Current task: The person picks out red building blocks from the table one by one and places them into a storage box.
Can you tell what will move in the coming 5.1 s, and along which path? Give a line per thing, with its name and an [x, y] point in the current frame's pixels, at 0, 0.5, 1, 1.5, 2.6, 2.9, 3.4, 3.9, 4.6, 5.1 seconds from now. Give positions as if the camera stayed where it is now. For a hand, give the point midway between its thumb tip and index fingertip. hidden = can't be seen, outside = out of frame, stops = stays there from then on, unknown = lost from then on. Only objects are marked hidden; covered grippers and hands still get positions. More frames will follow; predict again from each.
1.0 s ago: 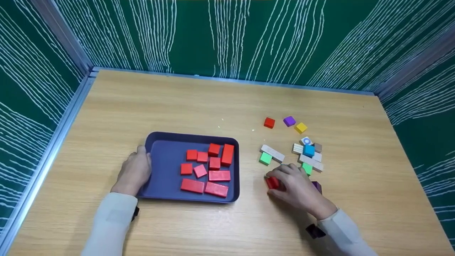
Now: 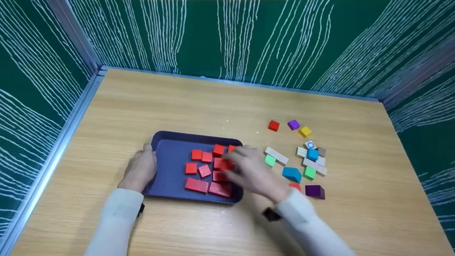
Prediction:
red cube block: [227, 164] [175, 176] [176, 180] stops
red cube block: [295, 187] [295, 187] [295, 187] hidden [292, 188] [265, 169] [194, 153] [180, 156] stops
right hand: [232, 164] [182, 174] [184, 176] [255, 168] [298, 187] [271, 170] [199, 154] [187, 156] [211, 134] [276, 119]

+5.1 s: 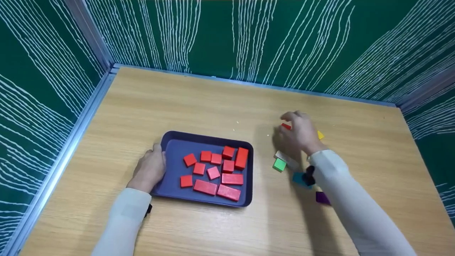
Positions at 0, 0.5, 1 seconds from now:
red cube block: [286, 127] [284, 128] [263, 123]
right hand: [288, 123] [293, 128] [270, 122]

